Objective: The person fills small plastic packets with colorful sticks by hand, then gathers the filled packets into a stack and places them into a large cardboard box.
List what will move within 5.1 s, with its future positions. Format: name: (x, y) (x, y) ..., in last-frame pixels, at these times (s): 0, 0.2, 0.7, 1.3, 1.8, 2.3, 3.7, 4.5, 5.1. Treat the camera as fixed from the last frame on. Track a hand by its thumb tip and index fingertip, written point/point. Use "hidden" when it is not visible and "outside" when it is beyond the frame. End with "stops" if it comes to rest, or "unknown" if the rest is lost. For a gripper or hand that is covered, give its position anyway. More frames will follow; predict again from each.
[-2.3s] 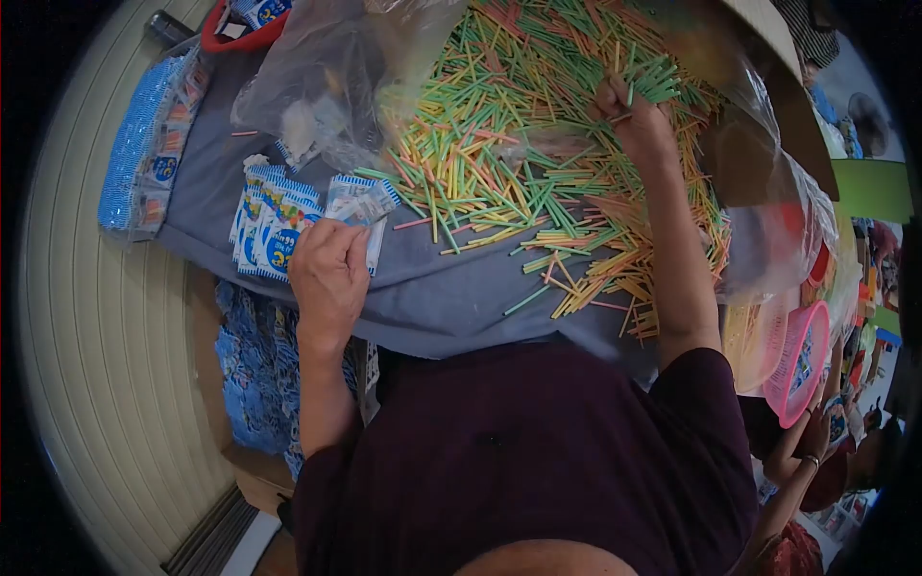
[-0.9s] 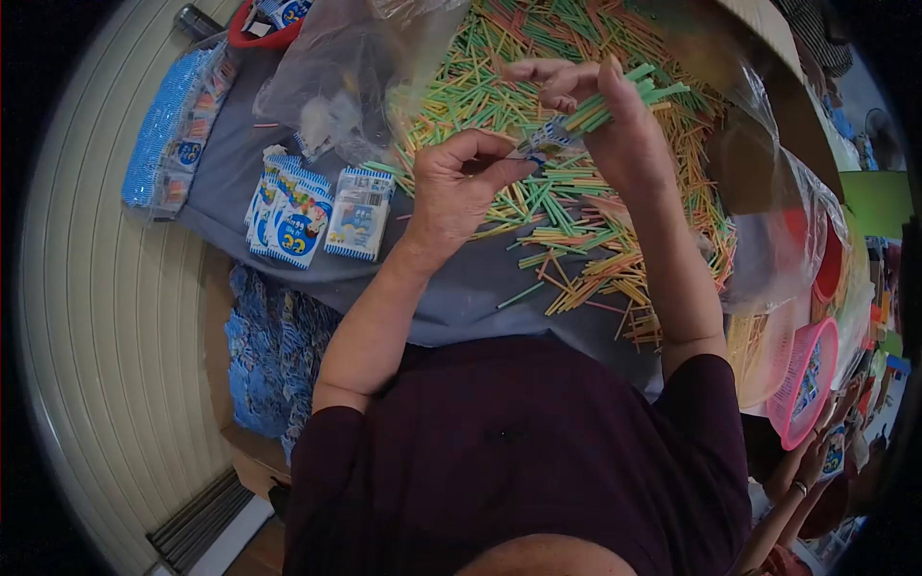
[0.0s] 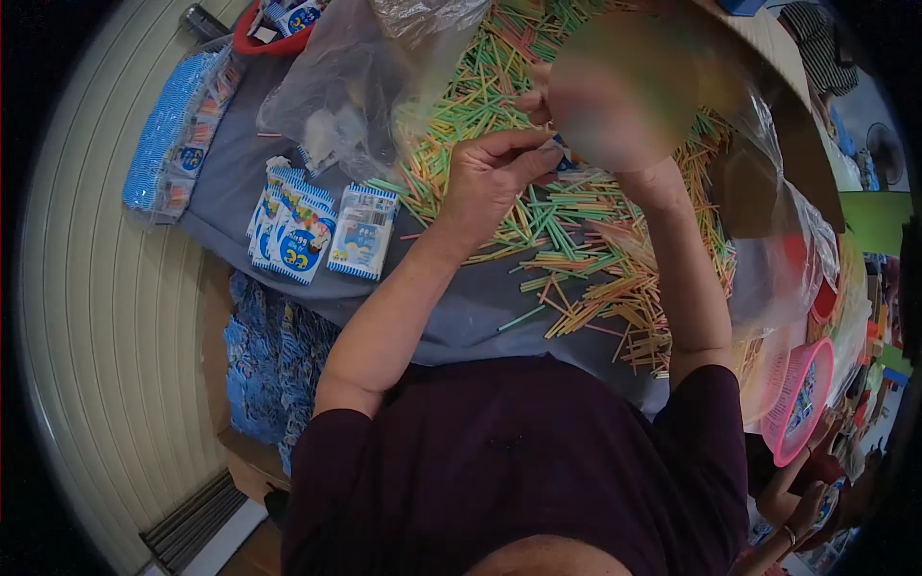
blue and white plastic packet: (562, 153) (584, 129) (315, 237) (314, 244) stops
blue and white plastic packet: (363, 230) (363, 230) (363, 230) (363, 230) (376, 220) (412, 234) (408, 232) (543, 165) (557, 144)
stack of empty plastic packets: (363, 232) (363, 232) (363, 232) (363, 232) (373, 227) (406, 244) (388, 242) stops
bunch of green and yellow sticks: hidden hidden hidden hidden hidden (632, 100) (600, 132) (618, 153) (563, 142)
left hand: (548, 152)/(553, 137) (559, 148)/(564, 129) (314, 237)/(316, 233) (397, 244)/(383, 233) (389, 247)/(384, 222) (419, 260)/(426, 238) (398, 253)/(399, 250) (524, 190)/(523, 174) (540, 161)/(547, 147)
right hand: (584, 126)/(531, 89) (632, 89)/(578, 38) (606, 150)/(617, 119) (601, 137)/(608, 125) (589, 128)/(587, 120) (615, 100)/(627, 86) (546, 134)/(540, 153) (591, 129)/(525, 144) (572, 110)/(530, 59)

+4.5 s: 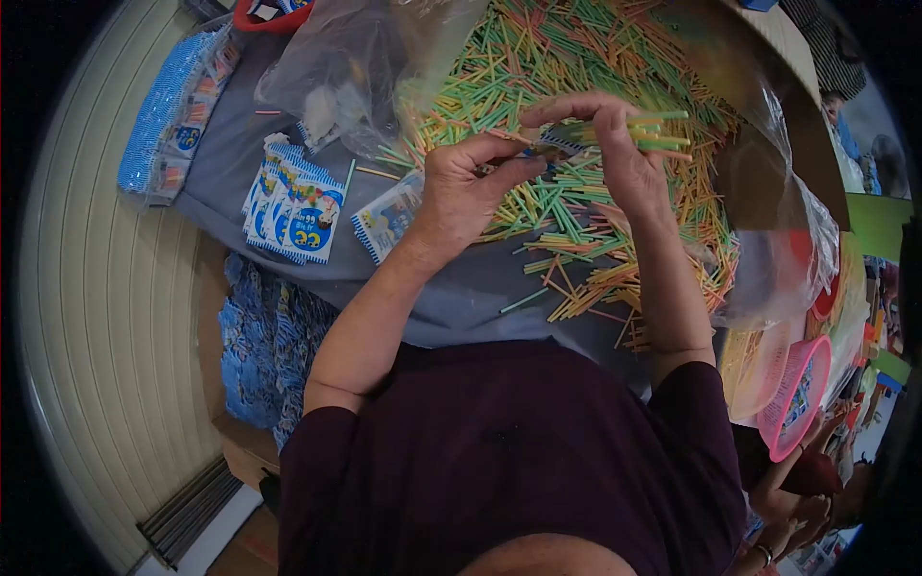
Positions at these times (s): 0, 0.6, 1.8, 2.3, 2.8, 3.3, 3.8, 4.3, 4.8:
blue and white plastic packet: (555, 143) (570, 122) (314, 227) stops
blue and white plastic packet: (389, 219) (389, 219) (410, 202) (409, 200) (413, 207) (537, 138) (559, 118) (531, 112) (466, 179)
bunch of green and yellow sticks: (634, 132) (574, 121) hidden hidden hidden hidden hidden hidden hidden
bunch of mostly green sticks: hidden hidden hidden (657, 85) (649, 102) (652, 100) (594, 108) (547, 106) hidden
left hand: (532, 168)/(532, 152) (550, 139)/(557, 125) (436, 230)/(423, 216) (413, 226)/(411, 222) (398, 231)/(401, 223) (526, 162)/(517, 151) (544, 131)/(546, 113) (502, 132)/(504, 111) (474, 202)/(467, 167)
right hand: (609, 106)/(537, 120) (590, 86)/(546, 35) (604, 91)/(611, 92) (607, 81)/(610, 85) (615, 82)/(599, 62) (666, 72)/(575, 81) (593, 57)/(534, 76) (640, 54)/(613, 40) (503, 187)/(494, 161)

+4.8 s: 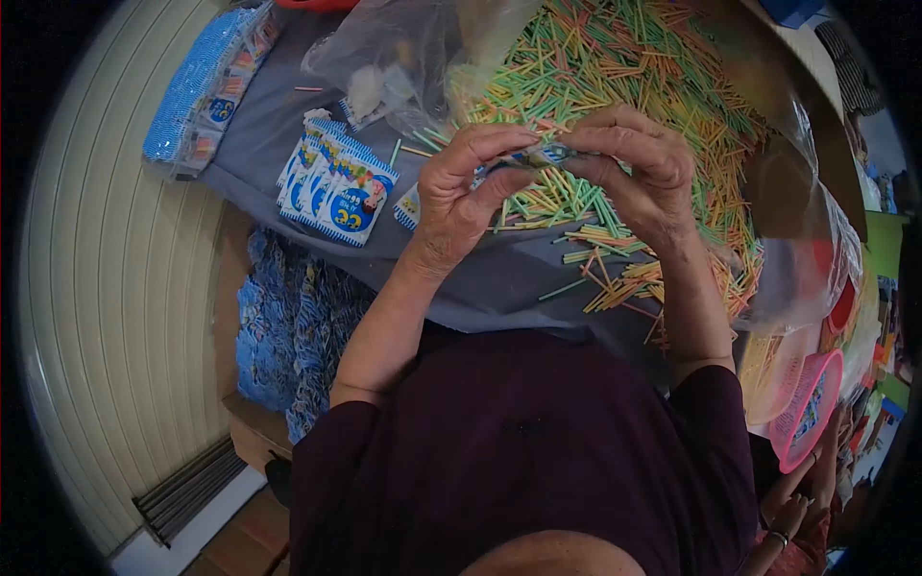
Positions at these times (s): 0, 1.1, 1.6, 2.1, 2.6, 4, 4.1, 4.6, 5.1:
blue and white plastic packet: (536, 156) (469, 188) (448, 250) (444, 260) (400, 233) (365, 195) stops
blue and white plastic packet: (409, 206) (409, 206) (409, 206) (409, 206) (409, 206) (459, 177) stops
left hand: (534, 182)/(531, 147) (473, 215)/(466, 182) (434, 242)/(434, 219) (428, 248)/(424, 236) (391, 251)/(380, 232) (454, 202)/(454, 197) (451, 199)/(454, 196) (452, 211)/(457, 202) (446, 208)/(453, 201)
right hand: (563, 169)/(559, 143) (501, 206)/(494, 187) (479, 228)/(433, 214) (464, 253)/(422, 241) (459, 245)/(437, 230) (612, 106)/(613, 76) (614, 107)/(612, 80) (631, 134)/(624, 98) (631, 124)/(615, 96)

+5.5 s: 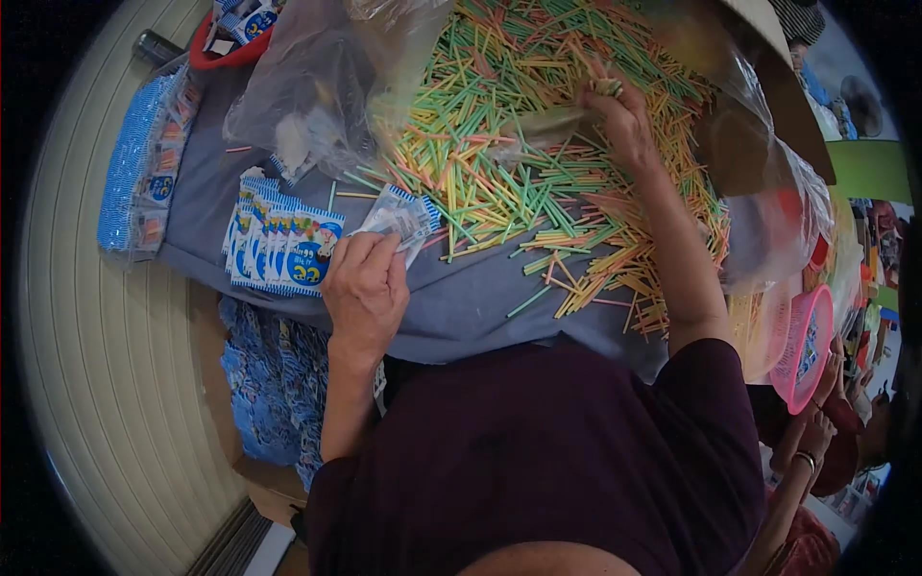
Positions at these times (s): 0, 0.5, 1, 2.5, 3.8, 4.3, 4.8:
blue and white plastic packet: (398, 222) (404, 225) (420, 222) (595, 109) (519, 169) (460, 209) (307, 258)
bunch of yellow and orange sticks: (605, 86) (612, 85) (671, 98) (621, 98) hidden hidden hidden
left hand: (393, 254)/(395, 238) (398, 257)/(398, 247) (395, 250)/(392, 237) (560, 117)/(569, 110) (478, 169)/(495, 157) (482, 231)/(474, 195) (297, 256)/(271, 225)
right hand: (590, 93)/(580, 78) (592, 86)/(585, 92) (680, 72)/(636, 78) (664, 72)/(607, 45) (560, 133)/(511, 76) (485, 211)/(462, 184) (570, 180)/(557, 143)

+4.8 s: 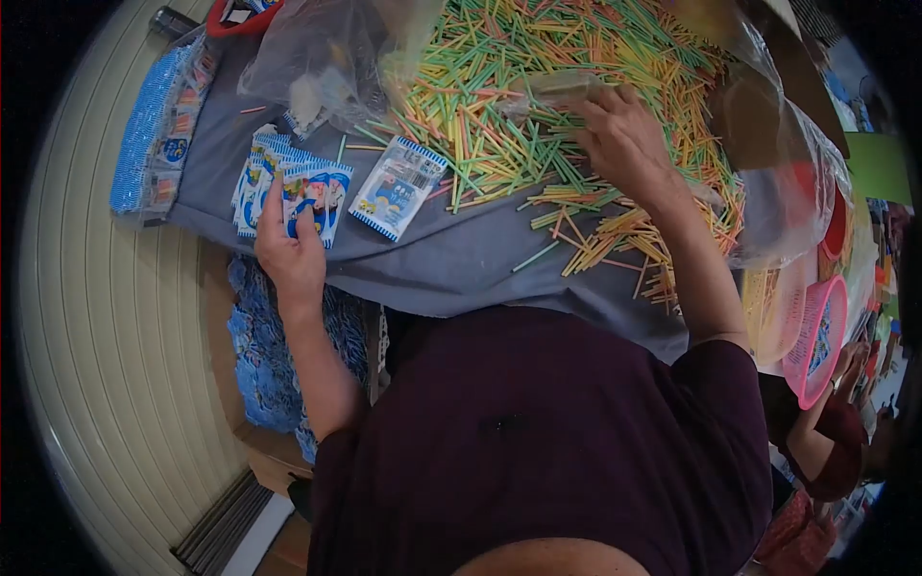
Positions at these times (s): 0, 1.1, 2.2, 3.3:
left hand: (302, 203)/(278, 172) (555, 122)/(554, 119) (329, 174)/(329, 168) (306, 115)/(303, 111)
right hand: (579, 135)/(565, 97) (600, 159)/(592, 144) (580, 140)/(568, 93) (586, 138)/(577, 91)

